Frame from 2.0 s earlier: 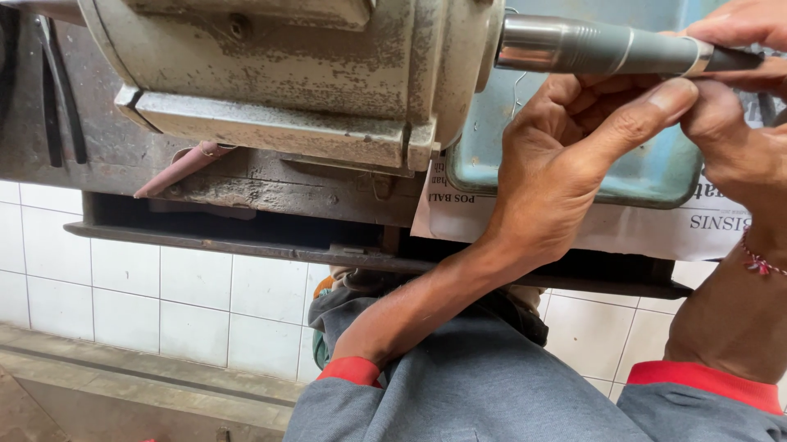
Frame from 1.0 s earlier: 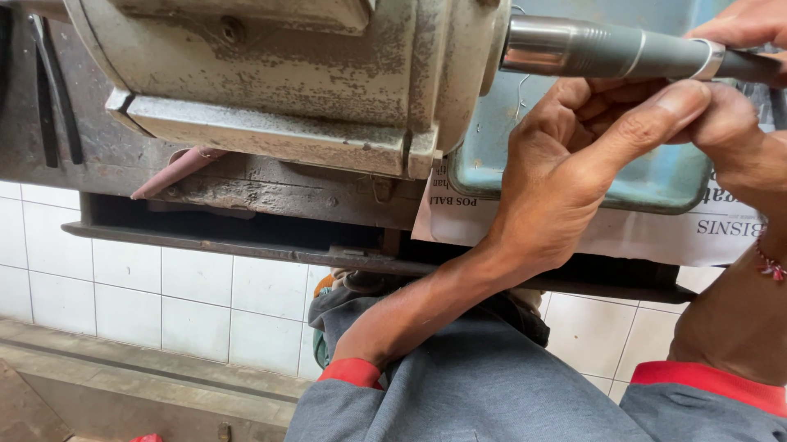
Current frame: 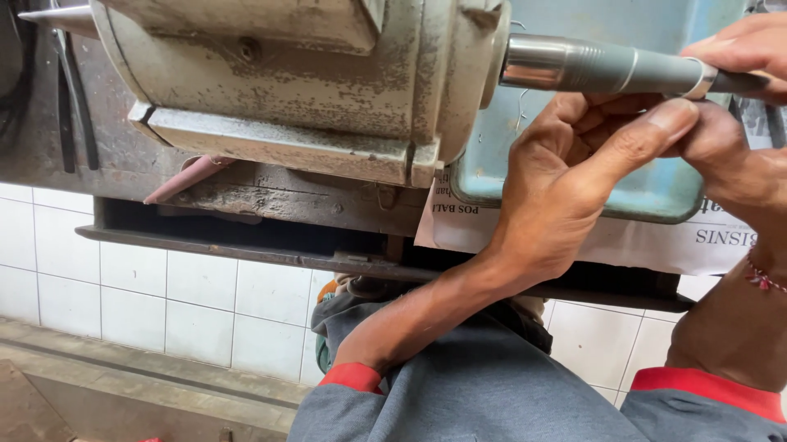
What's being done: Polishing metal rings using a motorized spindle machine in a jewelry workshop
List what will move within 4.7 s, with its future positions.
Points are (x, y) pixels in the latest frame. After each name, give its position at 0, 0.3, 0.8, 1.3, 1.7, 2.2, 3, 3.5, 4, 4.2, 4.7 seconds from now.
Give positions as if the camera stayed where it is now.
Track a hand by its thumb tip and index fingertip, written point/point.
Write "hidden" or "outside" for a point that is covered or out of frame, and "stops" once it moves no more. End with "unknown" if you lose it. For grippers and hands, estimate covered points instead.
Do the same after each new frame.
right hand: (685, 93)/(725, 57) (697, 85)/(723, 55) (682, 92)/(713, 57) (693, 92)/(724, 58) (692, 89)/(721, 62) (687, 89)/(719, 63) (682, 97)/(688, 70) (678, 97)/(680, 75) (685, 95)/(667, 84) (689, 98)/(673, 80) (672, 106)/(684, 103)

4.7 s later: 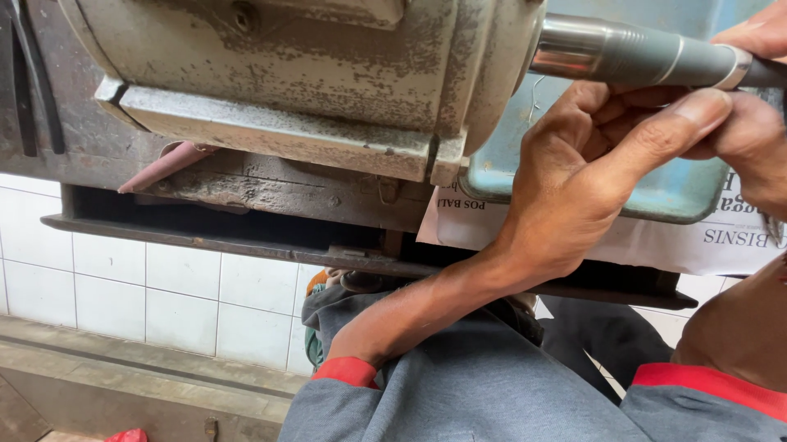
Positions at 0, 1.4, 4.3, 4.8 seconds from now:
silver metal ring: (737, 68) (740, 65) (754, 65) (769, 69)
left hand: (702, 114)/(705, 79) (700, 110)/(702, 69) (715, 113)/(718, 77) (738, 131)/(742, 93)
right hand: (685, 97)/(697, 95) (727, 79)/(743, 73) unknown

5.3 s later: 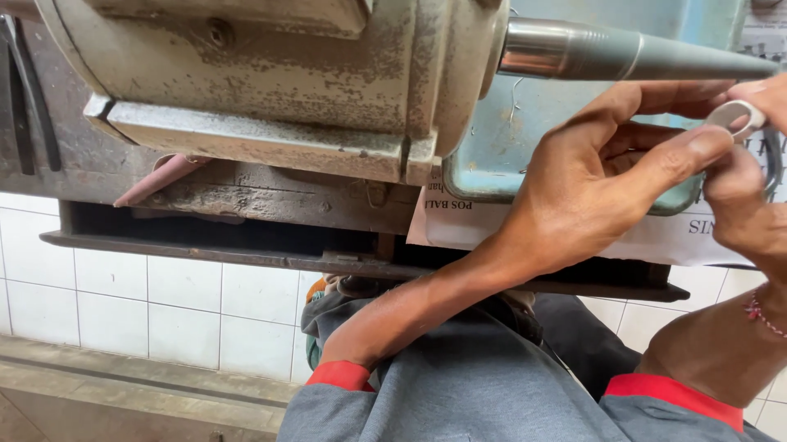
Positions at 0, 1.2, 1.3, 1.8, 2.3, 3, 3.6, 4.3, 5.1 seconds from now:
silver metal ring: (735, 120) (719, 131) (721, 131) (731, 126) (729, 128) (730, 127) (731, 127) (735, 124) (739, 120)
left hand: (714, 140)/(720, 90) (713, 151)/(732, 103) (713, 149)/(733, 102) (717, 144)/(745, 103) (719, 144)/(737, 99) (721, 144)/(738, 96) (721, 143)/(741, 98) (719, 147)/(726, 95) (722, 143)/(738, 95)
right hand: (738, 135)/(728, 114) (714, 153)/(746, 107) (713, 150)/(731, 110) (720, 145)/(757, 104) (726, 146)/(750, 107) (725, 141)/(750, 107) (736, 142)/(750, 108) (735, 151)/(771, 109) (729, 138)/(780, 102)

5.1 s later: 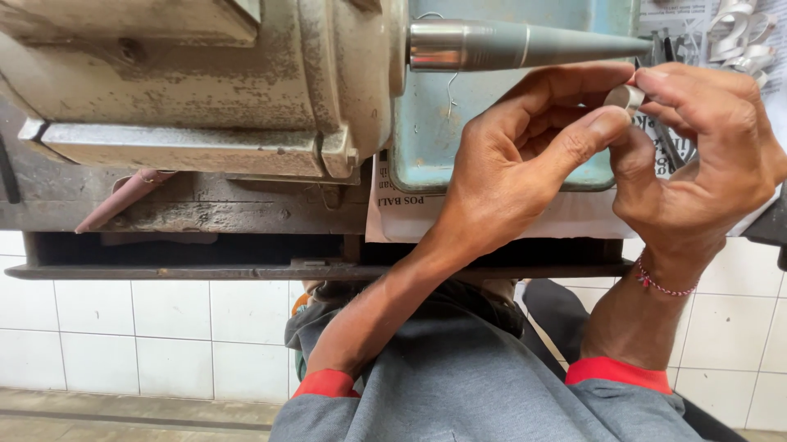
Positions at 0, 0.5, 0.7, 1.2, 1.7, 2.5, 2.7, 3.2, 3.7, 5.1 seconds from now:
silver metal ring: (625, 98) (650, 61) (634, 53) (594, 51) stops
left hand: (611, 119)/(623, 77) (600, 107)/(610, 72) (594, 99)/(605, 68) (572, 89)/(577, 33) (573, 91)/(573, 37) (569, 87)/(571, 53) stops
right hand: (617, 115)/(657, 79) (644, 71)/(685, 36) (632, 67)/(670, 27) (598, 60)/(619, 22) (598, 55)/(615, 18) (592, 57)/(606, 23) (591, 53)/(607, 22) (582, 54)/(606, 21) (587, 56)/(604, 26) (600, 56)/(611, 23)

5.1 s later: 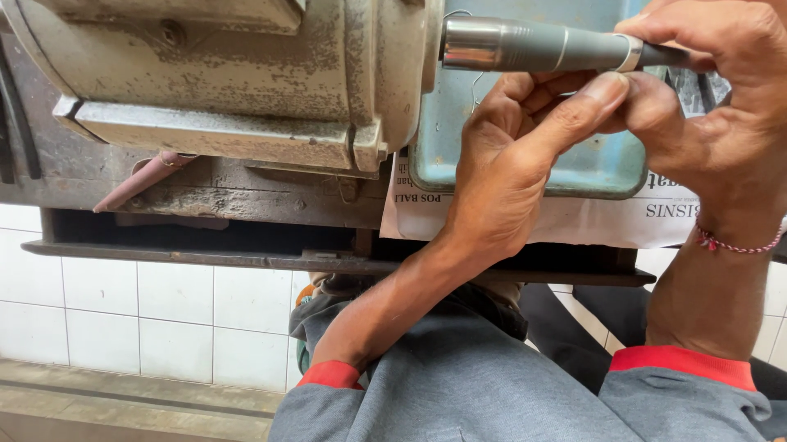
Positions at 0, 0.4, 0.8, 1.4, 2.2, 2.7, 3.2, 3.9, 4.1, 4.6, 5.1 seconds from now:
right hand: (637, 61)/(652, 27) (636, 65)/(649, 27) (630, 63)/(658, 30) (632, 64)/(658, 29) (635, 62)/(644, 32) (613, 73)/(649, 18) (619, 58)/(647, 15) stops

